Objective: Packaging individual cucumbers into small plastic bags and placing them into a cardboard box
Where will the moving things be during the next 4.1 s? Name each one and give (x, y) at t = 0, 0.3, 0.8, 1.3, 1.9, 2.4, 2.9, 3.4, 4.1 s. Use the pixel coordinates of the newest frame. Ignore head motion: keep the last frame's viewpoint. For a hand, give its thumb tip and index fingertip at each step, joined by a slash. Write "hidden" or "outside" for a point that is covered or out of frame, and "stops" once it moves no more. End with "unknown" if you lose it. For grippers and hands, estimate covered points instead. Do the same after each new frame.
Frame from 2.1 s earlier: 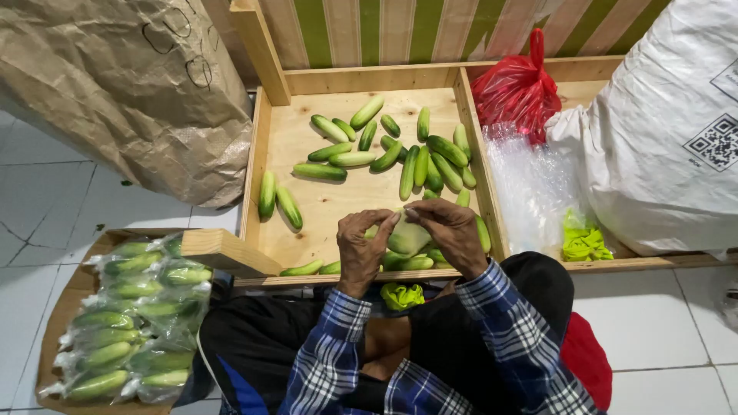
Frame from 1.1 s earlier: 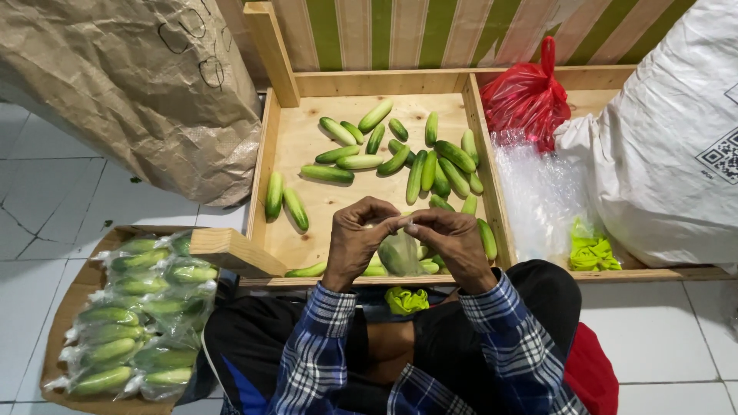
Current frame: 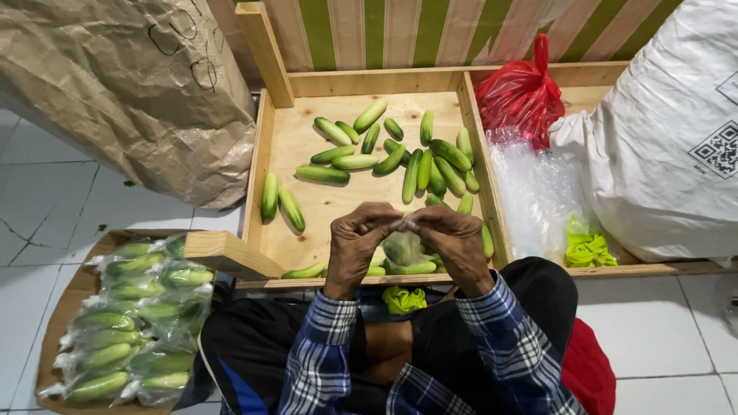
cucumber in a small clear plastic bag: (402, 246) (398, 248) (397, 249) (399, 258) (402, 252) (401, 258) (405, 263) (395, 271) (393, 279)
left hand: (404, 221)/(402, 212) (410, 225)/(398, 206) (408, 223)/(396, 215) (417, 233)/(409, 217) (400, 226)/(393, 218) (408, 237)/(396, 227) (416, 229)/(424, 233) (403, 226)/(398, 243) (394, 225)/(400, 243)
right hand: (403, 219)/(406, 209) (402, 228)/(403, 213) (404, 223)/(405, 213) (401, 235)/(400, 228) (407, 231)/(407, 226) (402, 240)/(398, 220) (405, 240)/(404, 228) (402, 245)/(394, 213) (444, 191)/(435, 182)

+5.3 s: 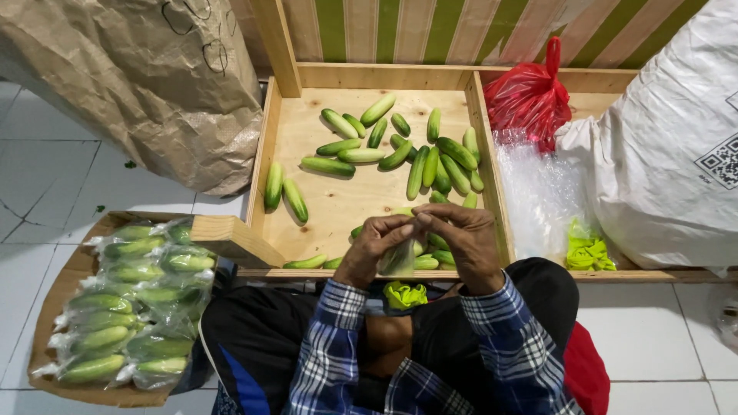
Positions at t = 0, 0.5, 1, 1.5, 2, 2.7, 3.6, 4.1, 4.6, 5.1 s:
cucumber in a small clear plastic bag: (398, 254) (415, 229) (401, 225) (394, 237) (392, 232) (392, 240) (400, 243) (399, 256) stops
left hand: (418, 224)/(430, 221) (390, 219)/(428, 232) (403, 219)/(415, 212) (397, 218)/(397, 220) (390, 219)/(392, 217) (392, 233)/(399, 234) (388, 226)/(393, 208) (389, 228)/(391, 222) (386, 236)/(388, 229) (390, 240)/(391, 232)
right hand: (413, 218)/(414, 209) (417, 204)/(420, 196) (426, 240)/(426, 233) (414, 244)/(416, 236) (404, 237)/(416, 220) (391, 239)/(399, 227) (397, 224)/(397, 214) (398, 221)/(397, 216) (392, 226)/(400, 224) (393, 233)/(391, 225)

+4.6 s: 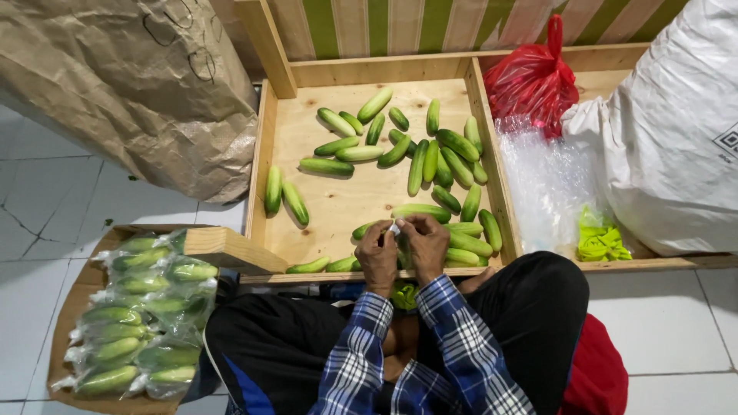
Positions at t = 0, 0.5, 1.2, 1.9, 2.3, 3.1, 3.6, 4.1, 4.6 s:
left hand: (391, 230)/(392, 223) (395, 234)/(396, 226) (394, 240)/(396, 230) (395, 242)/(391, 231) (394, 242)/(396, 235) (396, 239)/(397, 230) (395, 239)/(397, 239) (391, 240)/(391, 244) (384, 242)/(388, 244)
right hand: (396, 220)/(405, 218) (397, 227)/(395, 218) (392, 245)/(391, 229) (402, 241)/(399, 237) (403, 242)/(401, 238) (403, 239)/(399, 235) (393, 235)/(392, 233) (394, 235)/(396, 235) (393, 234)/(385, 231)

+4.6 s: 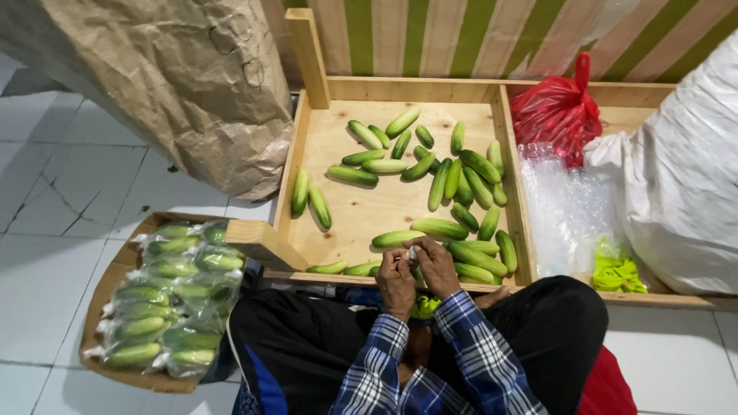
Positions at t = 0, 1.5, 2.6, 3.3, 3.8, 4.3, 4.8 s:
cucumber in a small clear plastic bag: (416, 267) (324, 283) (155, 335) (150, 274) (153, 267) stops
left hand: (403, 253)/(407, 255) (264, 278)/(275, 273) (95, 341)/(103, 342) (106, 284)/(108, 282) (143, 270)/(132, 263) (158, 267)/(141, 263) (172, 272)/(163, 263)
right hand: (413, 246)/(405, 243) (358, 291)/(364, 267) (182, 337)/(191, 330) (171, 288)/(171, 270) (195, 284)/(192, 252) (178, 284)/(172, 262) (186, 284)/(179, 265)

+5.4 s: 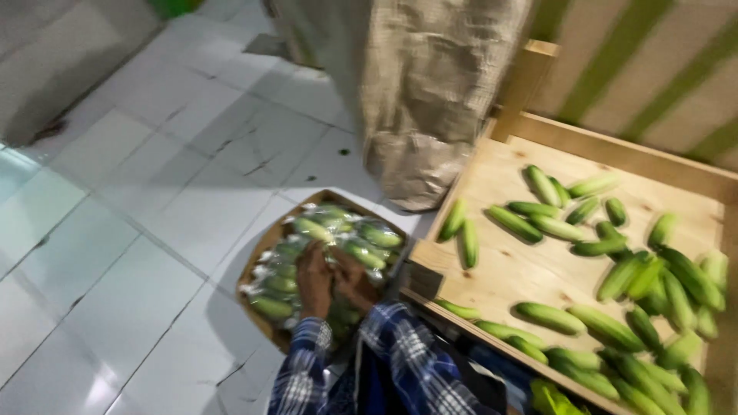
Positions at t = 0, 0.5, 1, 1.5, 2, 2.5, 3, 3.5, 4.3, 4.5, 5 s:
yellow-green cloth: (553, 399) (553, 399) (553, 399) (553, 399) (553, 399) (553, 399) (553, 399) (540, 393) (593, 402) (607, 403) (604, 414)
green cucumber with a pale tip: hidden (591, 376) (591, 376) (591, 376) (591, 376) (591, 376) (584, 341) (577, 317) (581, 306) (581, 311) (579, 316)
pale green cucumber: (549, 318) (549, 318) (549, 318) (549, 318) (549, 318) (549, 318) (563, 317) (596, 334) (689, 372) stops
left hand: (331, 264)/(326, 247) (350, 281)/(351, 269) (479, 314)/(481, 307) (530, 328)/(531, 320) (552, 340)/(557, 334) (560, 349)/(565, 336) (560, 344)/(568, 317) (565, 321)/(551, 305) (541, 294)/(549, 304) (540, 298)/(548, 302) (537, 304)/(546, 310)
right hand: (332, 265)/(329, 249) (367, 290)/(362, 273) (493, 318)/(488, 308) (583, 355)/(578, 345) (566, 347)/(566, 348) (559, 340)/(561, 342) (562, 337)/(566, 315) (541, 413)/(550, 412) (579, 407)/(577, 388) (595, 396)/(611, 382) (585, 392)/(583, 379)

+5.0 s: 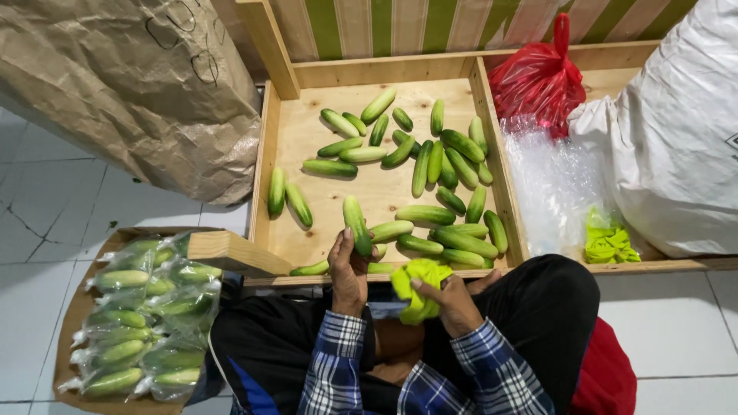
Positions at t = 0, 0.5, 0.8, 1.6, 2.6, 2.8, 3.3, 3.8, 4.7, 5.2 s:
yellow-green cloth: (419, 288) (419, 273) (384, 277) (401, 261) (423, 276) (406, 304) (427, 307) (434, 328) (458, 295) (432, 286)
green cucumber with a pale tip: (357, 226) (368, 241) (377, 245) (382, 267) (395, 281) (379, 265) (393, 266) (402, 276) (409, 287) (398, 283)
left hand: (347, 231)/(360, 231) (358, 242)/(360, 217) (361, 249)/(377, 226) (369, 259)/(373, 236) (379, 255)/(389, 234) (363, 252)/(373, 233) (370, 253)/(387, 234) (376, 263)/(394, 241) (388, 265)/(397, 246) (384, 265)/(388, 244)
right hand: (403, 280)/(407, 270) (414, 276)/(418, 255) (377, 283)/(378, 255) (399, 243)/(392, 224) (416, 238)/(409, 220) (400, 315)/(398, 288) (405, 308)/(406, 280) (410, 319)/(407, 293) (424, 248)/(428, 229) (421, 256)/(420, 234)

